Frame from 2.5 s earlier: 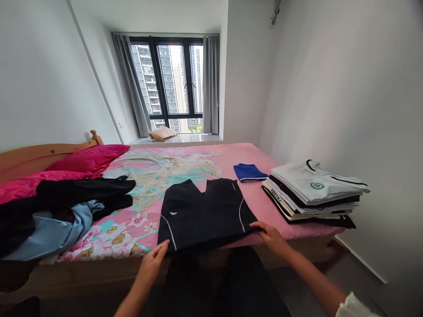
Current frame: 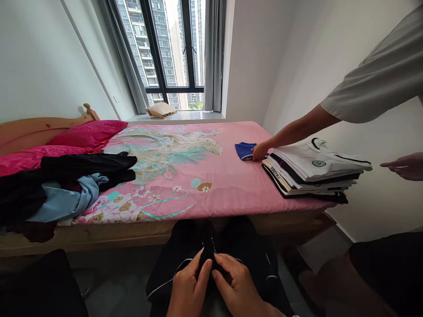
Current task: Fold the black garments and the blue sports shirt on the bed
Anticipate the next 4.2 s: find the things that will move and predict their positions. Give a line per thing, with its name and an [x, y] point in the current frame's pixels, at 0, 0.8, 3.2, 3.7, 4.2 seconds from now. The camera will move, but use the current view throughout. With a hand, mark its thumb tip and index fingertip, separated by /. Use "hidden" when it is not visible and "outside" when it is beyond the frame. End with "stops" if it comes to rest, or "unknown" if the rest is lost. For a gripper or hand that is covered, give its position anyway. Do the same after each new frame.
black shorts with white piping: [208, 264] [214, 264] [211, 269] [212, 272] [206, 268]
left hand: [209, 263]/[209, 248] [202, 278]/[214, 253] unknown
right hand: [213, 272]/[205, 255] [230, 252]/[227, 246] [236, 239]/[226, 232] [244, 282]/[235, 275] [236, 242]/[233, 241]

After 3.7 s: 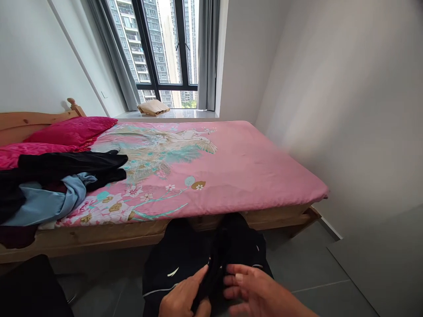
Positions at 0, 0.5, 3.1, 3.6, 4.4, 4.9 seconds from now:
black shorts with white piping: [206, 269] [201, 265] [276, 179] [241, 195] [199, 185] [199, 185]
left hand: [198, 295]/[210, 268] [250, 293]/[253, 289] [171, 202]/[176, 187] [170, 202]/[167, 182] [173, 204]/[179, 199] [163, 191]/[159, 195]
right hand: [237, 275]/[228, 270] [229, 238]/[227, 237] unknown

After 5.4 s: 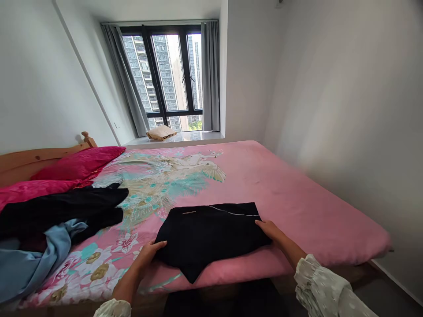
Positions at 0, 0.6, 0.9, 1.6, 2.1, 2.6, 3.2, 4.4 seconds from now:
black shorts with white piping: [210, 235] [219, 241] [218, 242] [218, 234] stops
left hand: [168, 241]/[168, 243] [173, 239]/[173, 239] [190, 234]/[193, 228] [196, 228]/[194, 215] [197, 223]/[199, 215] [193, 223]/[190, 212] [214, 221]/[216, 213] [188, 244]/[183, 227]
right hand: [255, 220]/[255, 226] [260, 209]/[259, 203] [259, 207]/[258, 206] [247, 214]/[251, 206] [237, 212]/[238, 203] [233, 215]/[234, 205] [201, 265]/[200, 254] [251, 210]/[253, 205]

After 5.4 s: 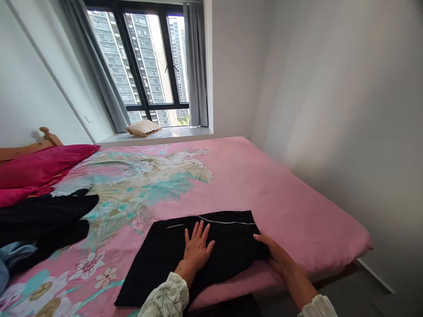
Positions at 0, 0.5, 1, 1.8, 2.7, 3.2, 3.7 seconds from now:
black shorts with white piping: [198, 253] [167, 266] [167, 269] [177, 263] stops
left hand: [212, 240]/[210, 224] [194, 297]/[194, 277] unknown
right hand: [254, 233]/[245, 226] [176, 244]/[186, 219] [150, 258]/[163, 238] unknown

